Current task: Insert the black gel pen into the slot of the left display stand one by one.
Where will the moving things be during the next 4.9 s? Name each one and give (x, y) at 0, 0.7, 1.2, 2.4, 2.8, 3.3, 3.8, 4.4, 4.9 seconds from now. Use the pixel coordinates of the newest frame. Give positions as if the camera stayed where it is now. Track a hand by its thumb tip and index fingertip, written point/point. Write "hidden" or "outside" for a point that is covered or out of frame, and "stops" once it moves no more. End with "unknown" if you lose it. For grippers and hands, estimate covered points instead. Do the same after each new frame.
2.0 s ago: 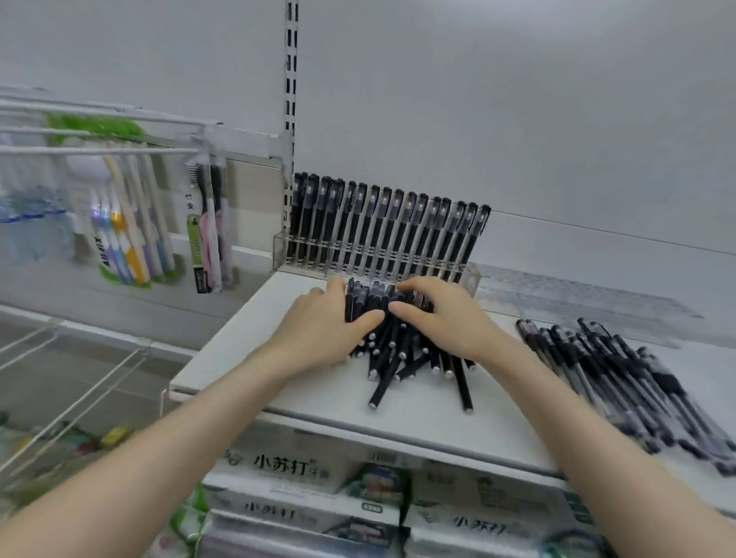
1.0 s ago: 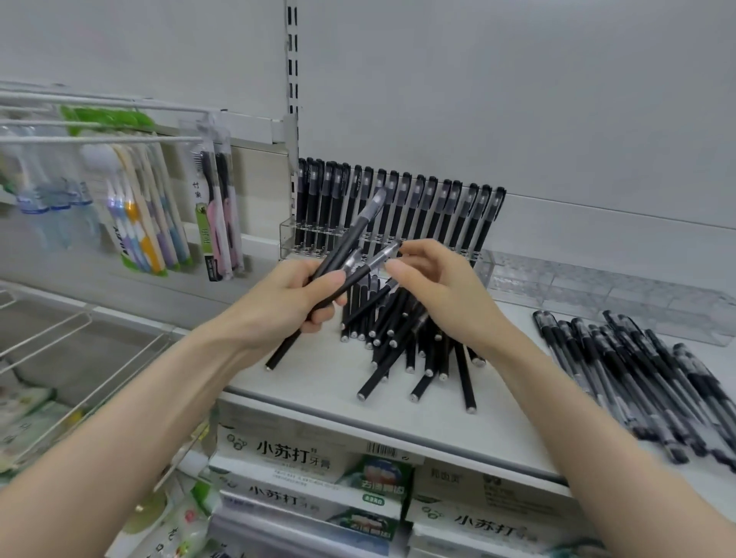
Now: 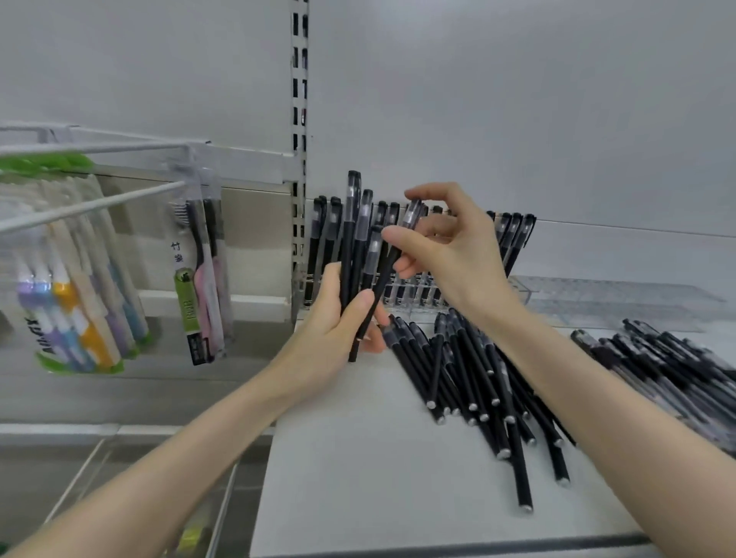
black gel pen: (388, 268) (383, 224) (372, 251) stops
black gel pen: (347, 243) (332, 247) (334, 257) (398, 221) (387, 245) (386, 249) stops
black gel pen: (363, 293) (344, 288) (344, 285) (343, 266) (354, 269) (364, 266) (423, 222) (408, 239) (400, 254)
black gel pen: (357, 257) (339, 260) (340, 261) (335, 250) (346, 255) (358, 252) (340, 255) (364, 267) (362, 264)
left hand: (373, 286)/(378, 277) (344, 278)/(353, 294) (339, 281)/(354, 295) (337, 274)/(353, 301) (345, 280)/(361, 303) (360, 285)/(372, 305) (346, 281)/(354, 305) (343, 287)/(362, 306) (345, 285)/(361, 299)
right hand: (387, 228)/(403, 194) (392, 194)/(406, 163) (384, 212)/(384, 201) (406, 192)/(420, 169) (394, 218)/(399, 199) (376, 242)/(386, 218) (431, 189)/(457, 166) (412, 210)/(425, 193) (410, 223)/(411, 208)

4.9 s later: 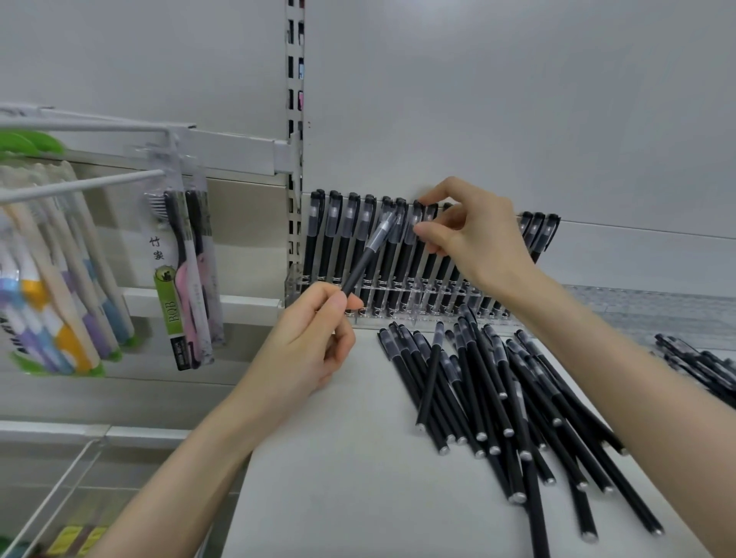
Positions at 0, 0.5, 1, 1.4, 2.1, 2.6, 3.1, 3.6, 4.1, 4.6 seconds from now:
black gel pen: (361, 266) (410, 270) (443, 222) (422, 249) (422, 248) (421, 256) stops
black gel pen: hidden hidden hidden hidden hidden hidden hidden hidden (405, 365) (395, 395)
left hand: (339, 289)/(358, 305) (399, 290)/(409, 317) (390, 315)/(383, 293) (393, 313)/(382, 295) (396, 309)/(380, 297) (395, 311)/(376, 303) (466, 359)/(429, 341) (444, 379)/(410, 370) (440, 373)/(401, 380) (418, 354)/(416, 386)
right hand: (417, 222)/(418, 205) (430, 232)/(431, 186) (456, 197)/(468, 161) (437, 221)/(433, 191) (437, 220)/(433, 194) (437, 232)/(434, 201) (490, 303)/(484, 303) (489, 359)/(468, 338) stops

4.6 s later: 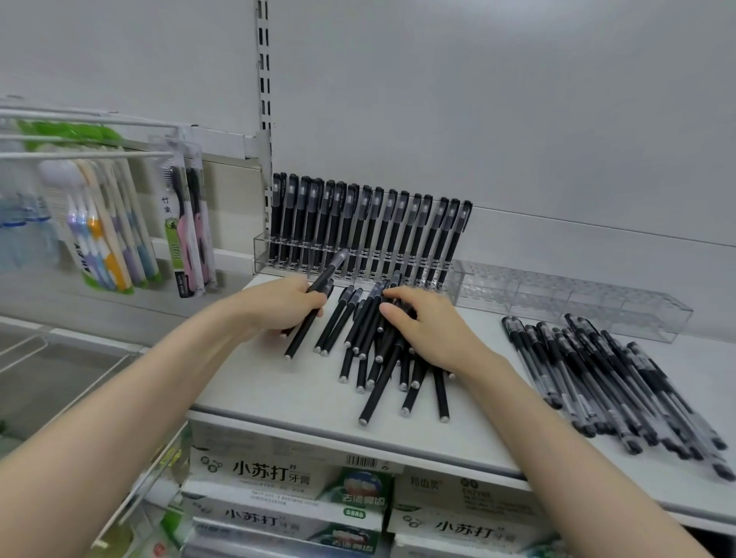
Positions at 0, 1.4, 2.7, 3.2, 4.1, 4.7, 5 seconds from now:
black gel pen: (308, 320) (379, 212) hidden (368, 232) stops
black gel pen: (311, 293) (330, 215) (357, 233) (385, 213) (381, 233) stops
black gel pen: (315, 290) (323, 206) (341, 228) (332, 222) (341, 225) (357, 241) (395, 216)
left hand: (327, 292)/(320, 312) (321, 222)/(325, 247) (337, 239)/(337, 262) (327, 232)/(324, 253) (326, 234)/(332, 255) (347, 253)/(353, 258) (349, 262)/(355, 253)
right hand: (382, 299)/(379, 289) (378, 180)/(389, 162) (367, 211)/(363, 196) (400, 194)/(420, 169) (391, 211)/(389, 188) (368, 216)/(387, 196) (406, 192)/(418, 162)

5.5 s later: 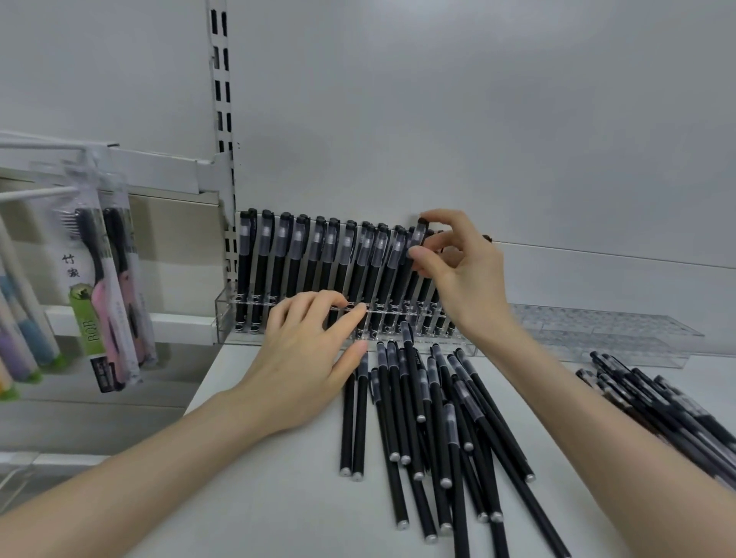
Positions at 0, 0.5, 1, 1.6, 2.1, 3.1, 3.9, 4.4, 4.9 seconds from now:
black gel pen: hidden hidden hidden hidden (405, 417) (488, 237) (423, 280) (427, 280) (432, 281)
black gel pen: hidden hidden hidden hidden hidden (379, 268) (382, 280) (408, 290) (415, 290)
black gel pen: hidden hidden hidden hidden hidden (372, 258) (369, 274) (395, 285) (398, 284)
black gel pen: hidden hidden hidden hidden (349, 398) (368, 240) (361, 267) (386, 280) (391, 281)
left hand: (361, 338)/(357, 312) (361, 335)/(352, 319) (414, 378)/(376, 365) (428, 373)/(389, 407) (372, 402)/(356, 401) (393, 261)/(393, 265) (378, 281)/(386, 301) (403, 303)/(409, 318) (407, 303)/(404, 317)
right hand: (412, 245)/(420, 216) (411, 256)/(408, 228) (439, 324)/(432, 328) (437, 387)/(425, 384) (441, 388)/(426, 372) (459, 219)/(492, 170) (426, 259)/(423, 231) (423, 262)/(435, 233) (429, 264)/(439, 225)

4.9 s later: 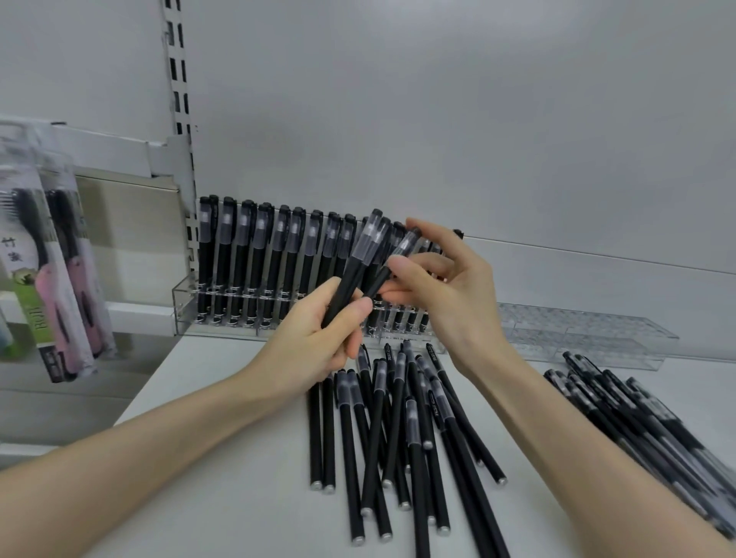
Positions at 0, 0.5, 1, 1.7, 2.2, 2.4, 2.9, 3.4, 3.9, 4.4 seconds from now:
black gel pen: (377, 284) (423, 244) (402, 268) (399, 274) (397, 278) stops
black gel pen: (359, 277) (349, 276) (353, 278) (370, 293) (394, 273) (440, 243) (417, 268) (416, 271) hidden hidden
black gel pen: (351, 274) (334, 263) (340, 276) (364, 285) (353, 280) (341, 276) (353, 279) (356, 282) (373, 284) (375, 289)
left hand: (367, 297)/(364, 312) (343, 273)/(348, 301) (353, 283)/(346, 301) (373, 303)/(370, 312) (355, 286)/(364, 298) (340, 278)/(358, 290) (339, 281)/(366, 287) (348, 287)/(369, 289) (368, 300)/(378, 294) (381, 318)/(370, 299)
right hand: (390, 257)/(404, 217) (436, 218)/(452, 184) (417, 243)/(417, 217) (389, 260)/(401, 233) (417, 246)/(436, 216) (463, 220)/(480, 180) (433, 250)/(434, 213) (437, 254)/(436, 219) (396, 258)/(410, 236) (385, 273)/(400, 221)

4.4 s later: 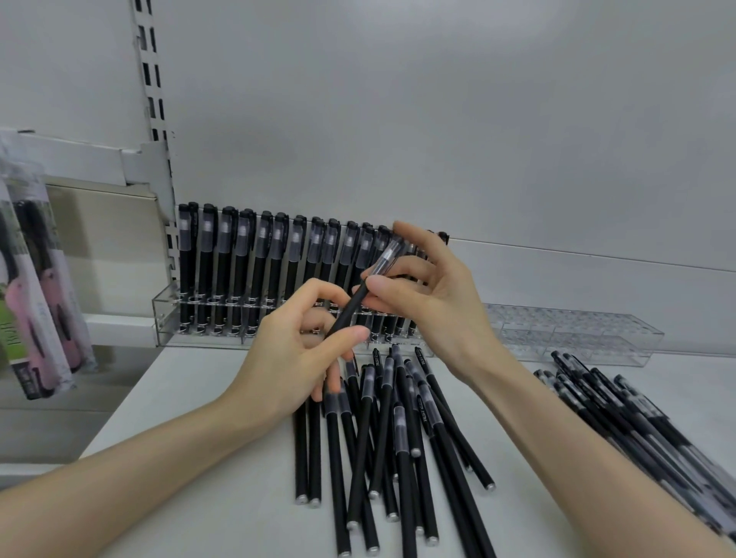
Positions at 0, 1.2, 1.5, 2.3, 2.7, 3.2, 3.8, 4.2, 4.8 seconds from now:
black gel pen: (360, 295) (415, 284) stops
black gel pen: hidden hidden hidden (344, 441) (331, 438) (415, 361) (443, 254) (452, 255) (429, 286)
black gel pen: hidden hidden hidden (335, 435) (320, 427) (392, 374) (333, 277) (333, 283) (343, 288)
left hand: (367, 324)/(355, 305) (358, 335)/(349, 319) (365, 345)/(345, 342) (382, 422)/(322, 395) (353, 422)/(331, 439) (421, 380)/(417, 383) (337, 274)/(357, 286) (333, 284)/(352, 297) (332, 291)/(353, 313)
right hand: (370, 278)/(384, 225) (429, 259)/(426, 230) (435, 262)/(433, 229) (402, 406)/(396, 376) (404, 405)/(395, 378) (426, 331)/(417, 318) (451, 231)/(488, 187) (454, 231)/(475, 195) (437, 261)/(446, 233)

